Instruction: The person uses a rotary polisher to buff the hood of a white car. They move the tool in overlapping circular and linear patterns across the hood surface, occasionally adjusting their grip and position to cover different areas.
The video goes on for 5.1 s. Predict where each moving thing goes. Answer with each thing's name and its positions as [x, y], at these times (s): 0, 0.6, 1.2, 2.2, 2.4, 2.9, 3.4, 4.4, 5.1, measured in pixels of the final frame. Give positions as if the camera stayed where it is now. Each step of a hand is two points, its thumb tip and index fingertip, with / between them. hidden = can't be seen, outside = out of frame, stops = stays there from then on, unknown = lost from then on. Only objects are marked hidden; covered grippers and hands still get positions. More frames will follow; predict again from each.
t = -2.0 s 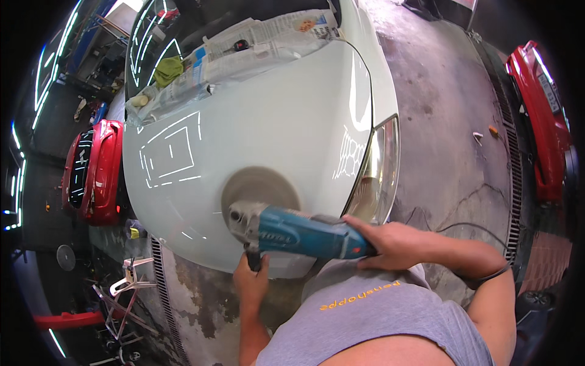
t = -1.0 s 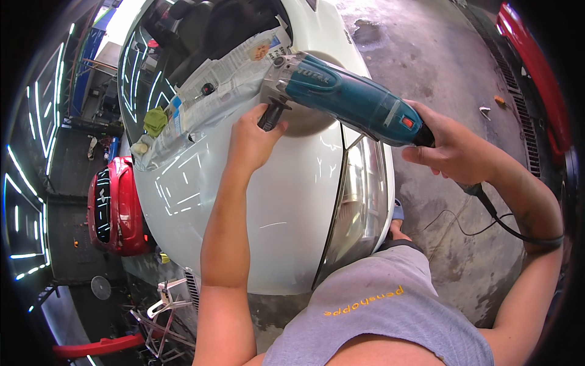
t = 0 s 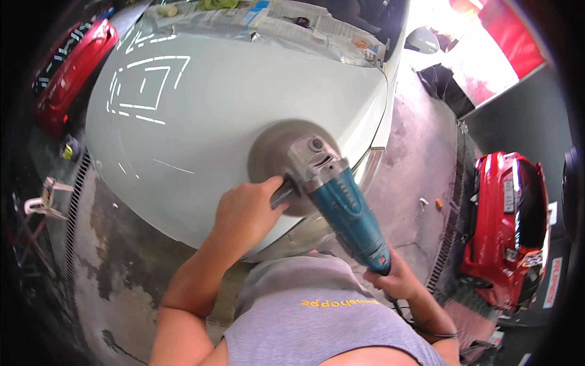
teal rotary polisher: [335, 194] [411, 130] [409, 122] [343, 208] [381, 163] [400, 141] [322, 239] [327, 168] [239, 211]
left hand: [284, 204]/[277, 188] [365, 127]/[365, 125] [369, 119]/[368, 117] [307, 223]/[306, 197] [355, 161]/[357, 139] [376, 129]/[372, 117] [276, 247]/[282, 224] [275, 155]/[276, 138] [194, 180]/[204, 167]
right hand: [366, 276]/[370, 243] [436, 201]/[446, 176] [435, 193]/[440, 175] [355, 261]/[368, 235] [375, 226]/[387, 206] [397, 207]/[403, 191] [312, 297]/[330, 281] [352, 246]/[352, 227] [235, 285]/[254, 269]

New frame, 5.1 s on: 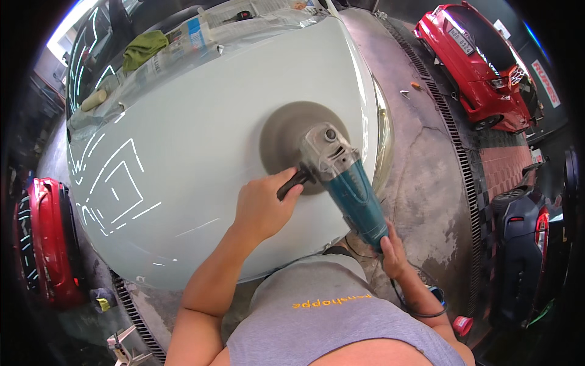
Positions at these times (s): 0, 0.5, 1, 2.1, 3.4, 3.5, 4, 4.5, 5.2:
teal rotary polisher: [346, 181] [358, 146] [371, 42] [371, 65] [198, 94] [185, 109] [299, 76] [324, 73] [197, 151]
left hand: [296, 189]/[290, 173] [314, 151]/[306, 140] [343, 39]/[333, 37] [338, 63]/[330, 55] [165, 134]/[156, 129] [156, 146]/[148, 142] [256, 91]/[245, 84] [281, 59]/[269, 58] [150, 159]/[150, 157]
right hand: [383, 236]/[378, 218] [408, 199]/[398, 189] [428, 70]/[419, 81] [416, 114]/[421, 116] [263, 117]/[262, 84] [251, 127]/[250, 93] [363, 125]/[368, 107] [357, 136]/[357, 129] [263, 215]/[260, 161]

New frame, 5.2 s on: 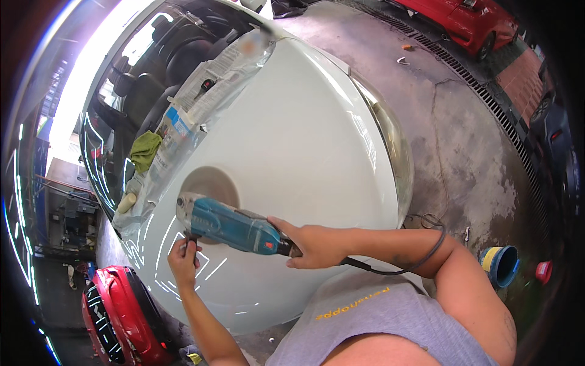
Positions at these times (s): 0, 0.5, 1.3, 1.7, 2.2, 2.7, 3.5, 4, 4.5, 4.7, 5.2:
teal rotary polisher: [224, 224] [315, 162] [232, 173] [175, 221] [208, 219] [293, 160] [221, 248] [362, 150] [332, 218] [299, 245] [356, 199]
left hand: [192, 240]/[192, 238] [263, 166]/[249, 160] [216, 168]/[251, 158] [159, 228]/[181, 208] [199, 228]/[226, 201] [281, 169]/[308, 158] [202, 262]/[223, 229] [367, 151]/[374, 145] [326, 251]/[335, 222] [290, 279]/[303, 248] [350, 227]/[358, 204]
right hand: [292, 264]/[276, 215] [370, 238]/[366, 187] [284, 235]/[286, 188] [213, 264]/[214, 222] [279, 258]/[270, 212] [357, 242]/[355, 204] [291, 285]/[274, 238] [397, 227]/[406, 207] [385, 274]/[392, 262] [355, 293]/[357, 261] [398, 269]/[411, 245]

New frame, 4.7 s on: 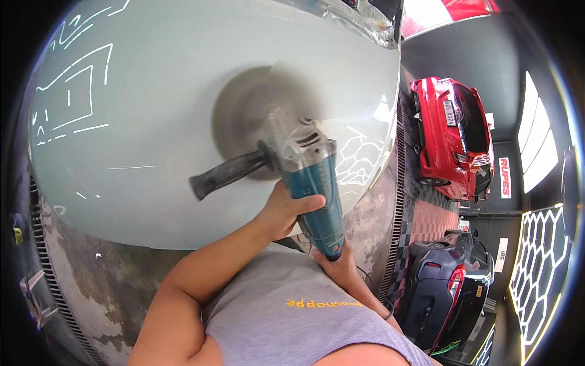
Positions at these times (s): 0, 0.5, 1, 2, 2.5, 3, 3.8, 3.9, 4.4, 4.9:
teal rotary polisher: [306, 172] [363, 178] [410, 122] [357, 196] [398, 137] [309, 132] [383, 179] [372, 183] [221, 179] [368, 195]
left hand: [322, 199]/[323, 178] [384, 194]/[372, 183] [431, 131]/[420, 137] [375, 216]/[363, 203] [416, 145]/[406, 152] [338, 146]/[327, 143] [401, 195]/[390, 193] [390, 200]/[378, 193] [201, 191]/[234, 159] [385, 214]/[376, 205]
right hand: [312, 252]/[327, 224] [349, 250]/[362, 238] [412, 180]/[413, 182] [340, 264]/[343, 257] [383, 198]/[382, 203] [323, 225]/[335, 194] [355, 241]/[361, 236] [346, 248]/[353, 240] [264, 257]/[276, 205] [341, 258]/[349, 247]

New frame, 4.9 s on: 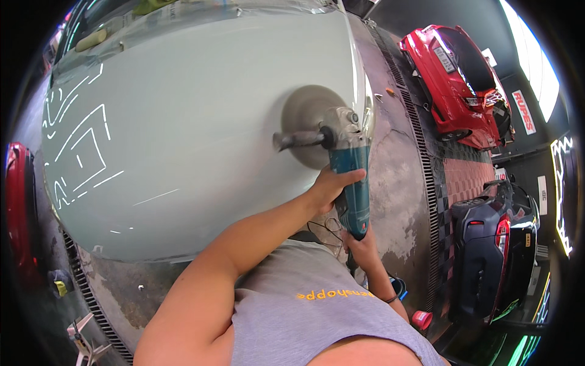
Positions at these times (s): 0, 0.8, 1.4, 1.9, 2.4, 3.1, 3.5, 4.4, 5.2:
teal rotary polisher: [348, 159] [215, 175] [361, 129] [373, 53] [368, 43] [294, 37] [176, 45] [331, 80] [288, 117]
left hand: [363, 173]/[359, 167] [216, 193]/[235, 162] [380, 132]/[376, 136] [387, 50]/[389, 62] [382, 38]/[384, 49] [305, 23]/[313, 34] [159, 39]/[185, 36] [344, 78]/[348, 90] [300, 126]/[308, 127]
right hand: [342, 234]/[351, 221] [273, 241]/[279, 194] [382, 195]/[380, 192] [404, 96]/[405, 103] [400, 80]/[401, 88] [349, 76]/[351, 77] [242, 101]/[237, 54] [336, 173]/[349, 153] [322, 210]/[332, 181]

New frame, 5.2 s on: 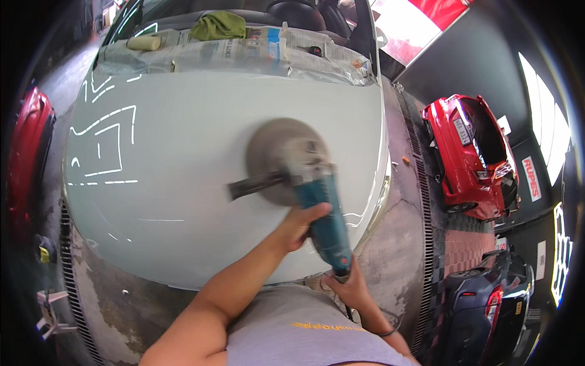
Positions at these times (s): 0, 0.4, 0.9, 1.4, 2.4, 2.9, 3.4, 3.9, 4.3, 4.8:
teal rotary polisher: [314, 190] [360, 212] [207, 229] [354, 229] [293, 255] [322, 268] [382, 191] [352, 257] [358, 251] [389, 172]
left hand: [326, 205]/[331, 203] [370, 228]/[368, 223] [202, 252]/[226, 214] [364, 246]/[361, 242] [274, 299]/[268, 277] [301, 285]/[290, 271] [367, 191]/[354, 165] [356, 274]/[346, 265] [365, 267]/[361, 254] [397, 168]/[388, 158]
right hand: [326, 277]/[341, 252] [336, 286]/[349, 276] [259, 291]/[272, 252] [328, 292]/[339, 280] [306, 318]/[320, 288] [350, 304]/[351, 277] [382, 246]/[382, 226] [347, 296]/[350, 276] [341, 286]/[344, 269] [380, 219]/[376, 208]

